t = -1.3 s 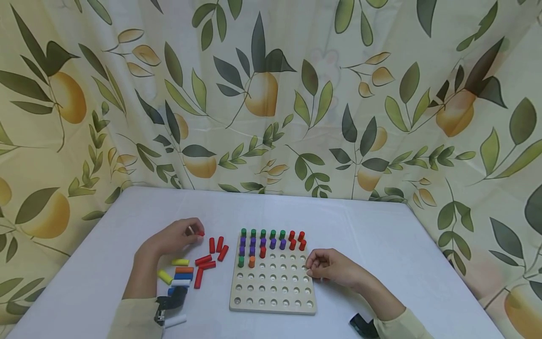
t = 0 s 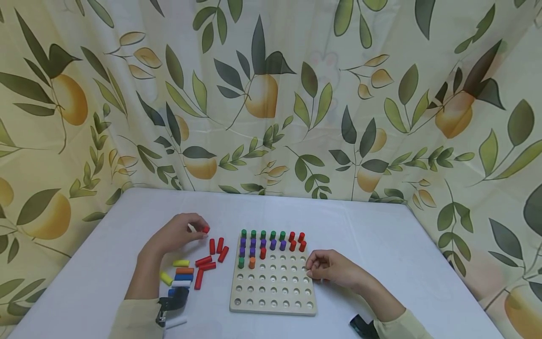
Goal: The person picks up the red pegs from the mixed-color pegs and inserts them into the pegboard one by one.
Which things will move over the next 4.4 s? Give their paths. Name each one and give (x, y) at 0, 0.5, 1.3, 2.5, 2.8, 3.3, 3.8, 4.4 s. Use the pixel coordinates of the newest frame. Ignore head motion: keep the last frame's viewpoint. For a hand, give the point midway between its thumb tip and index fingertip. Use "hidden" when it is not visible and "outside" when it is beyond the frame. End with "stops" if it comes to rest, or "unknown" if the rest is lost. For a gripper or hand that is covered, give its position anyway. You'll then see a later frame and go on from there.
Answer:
red peg: (206, 230) (221, 230) (243, 232) (258, 239) (262, 240) (266, 240) (270, 242) (278, 245)
left hand: (218, 234) (232, 234) (254, 236) (270, 242) (273, 243) (278, 242) (282, 245) (289, 248)

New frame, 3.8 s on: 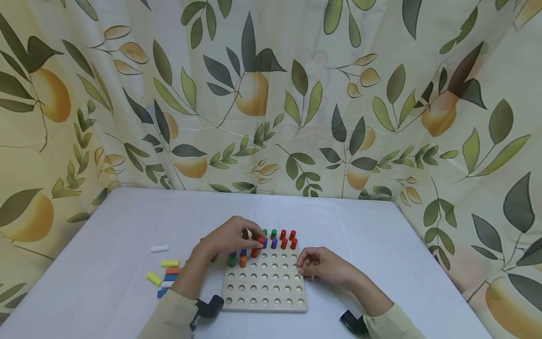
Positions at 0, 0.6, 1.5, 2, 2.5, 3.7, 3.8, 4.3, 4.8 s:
red peg: (262, 240) (269, 243) (266, 248) stops

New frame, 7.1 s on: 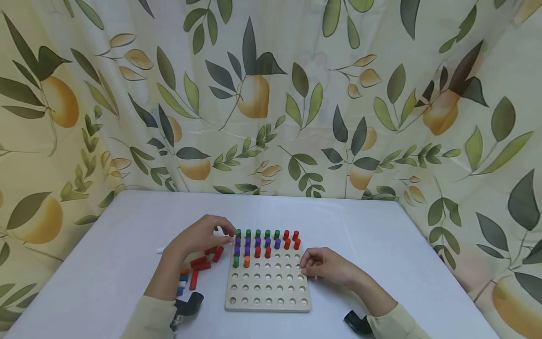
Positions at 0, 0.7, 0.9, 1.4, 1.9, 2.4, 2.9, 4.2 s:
left hand: (244, 239) (220, 239) (214, 241) (215, 246) (214, 251) (216, 254) (217, 254) (215, 242)

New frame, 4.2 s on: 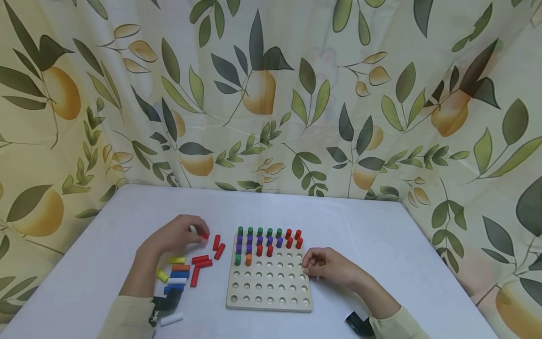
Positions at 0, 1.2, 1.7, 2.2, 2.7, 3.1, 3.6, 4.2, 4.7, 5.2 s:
red peg: (204, 235) (199, 232) (205, 226) (215, 228) (227, 228) (236, 226) (251, 228) (266, 232) (273, 236) (279, 241)
left hand: (217, 239) (210, 236) (217, 231) (226, 232) (238, 232) (247, 230) (262, 232) (278, 236) (286, 240) (292, 244)

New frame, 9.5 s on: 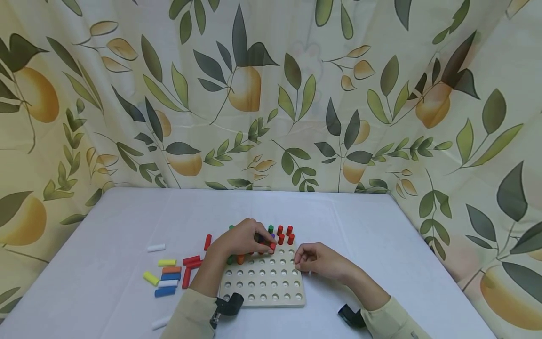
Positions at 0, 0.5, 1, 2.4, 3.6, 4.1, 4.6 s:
left hand: (283, 248) (283, 248) (283, 248) (271, 244) (241, 238) (228, 237) (219, 242)

